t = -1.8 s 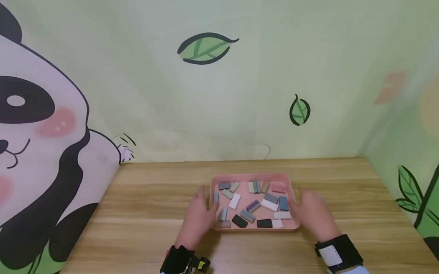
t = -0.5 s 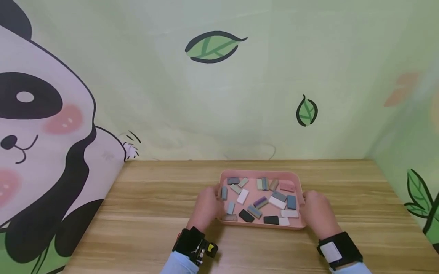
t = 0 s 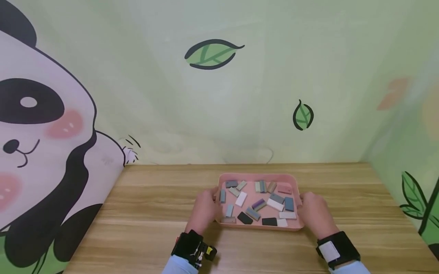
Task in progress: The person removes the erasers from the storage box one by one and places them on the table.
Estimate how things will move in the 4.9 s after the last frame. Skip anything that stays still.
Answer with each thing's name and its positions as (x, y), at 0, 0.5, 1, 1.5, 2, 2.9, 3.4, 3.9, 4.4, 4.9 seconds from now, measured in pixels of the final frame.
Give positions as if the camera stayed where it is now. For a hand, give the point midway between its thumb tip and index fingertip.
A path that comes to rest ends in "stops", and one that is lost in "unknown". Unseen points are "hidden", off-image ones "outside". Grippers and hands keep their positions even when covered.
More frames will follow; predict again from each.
purple and gray eraser: (259, 205) (259, 205) (259, 205) (255, 207) (255, 205) (309, 175) (309, 182) (307, 185) hidden hidden
left hand: (218, 192) (218, 192) (217, 199) stops
right hand: (290, 198) (269, 184) (249, 200) (248, 205) (246, 201) (294, 170) (296, 180) (296, 183) (296, 183) (274, 170)

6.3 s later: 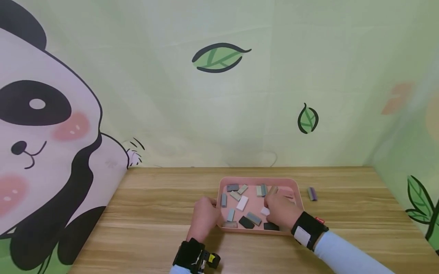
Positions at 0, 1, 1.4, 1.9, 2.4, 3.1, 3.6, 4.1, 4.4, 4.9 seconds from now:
white eraser: (265, 211) (266, 202) (276, 186) (302, 172) (325, 185) (324, 189) (324, 190) (325, 192) stops
right hand: (260, 205) (257, 198) (266, 184) (291, 169) (314, 181) (314, 187) (314, 187) (297, 175) (271, 170) (262, 186)

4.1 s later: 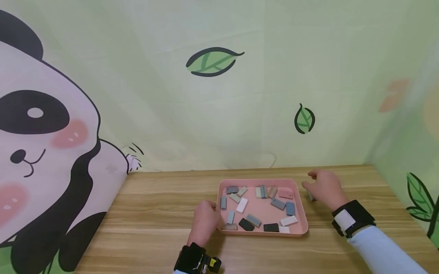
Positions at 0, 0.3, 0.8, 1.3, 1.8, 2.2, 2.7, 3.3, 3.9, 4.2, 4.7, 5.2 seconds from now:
blue-gray eraser: (278, 204) (278, 204) (276, 203) (273, 202) (271, 205) (268, 210) (268, 205) (283, 187) (321, 177) (332, 181) (336, 188) (335, 189)
right hand: (296, 175) (269, 171) (261, 187) (264, 200) (263, 200) (260, 205) (257, 201) (270, 184) (307, 173) (319, 178) (323, 185) (323, 187)

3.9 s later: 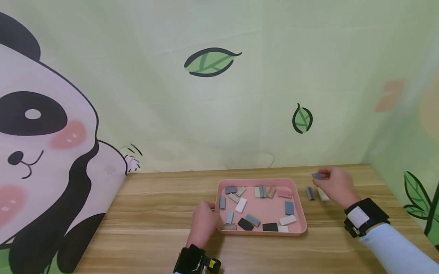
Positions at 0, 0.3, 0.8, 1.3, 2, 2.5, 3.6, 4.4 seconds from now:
blue-gray eraser: (319, 176) (330, 180) (334, 187) (334, 188) (334, 190) stops
right hand: (305, 173) (318, 177) (322, 185) (321, 186) (303, 175) (271, 180) (271, 193) (269, 192)

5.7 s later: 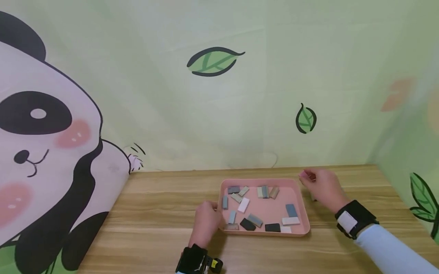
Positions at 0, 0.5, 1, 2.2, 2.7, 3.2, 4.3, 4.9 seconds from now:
pink eraser: (304, 176) (330, 174) (350, 183) (350, 189) (351, 191) stops
right hand: (290, 172) (316, 169) (338, 178) (338, 185) (334, 180) (289, 176) (265, 190) (269, 196)

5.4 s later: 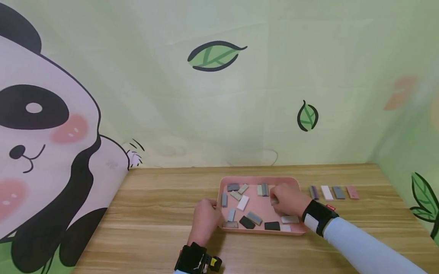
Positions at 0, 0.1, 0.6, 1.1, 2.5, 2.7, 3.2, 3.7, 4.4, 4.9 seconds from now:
tan and gray eraser: (274, 200) (274, 200) (279, 189) (296, 177) (363, 188) (362, 188) (362, 188) (363, 189) stops
right hand: (265, 198) (265, 198) (267, 186) (283, 175) (350, 184) (350, 184) (349, 184) (333, 173) (275, 190) (275, 202)

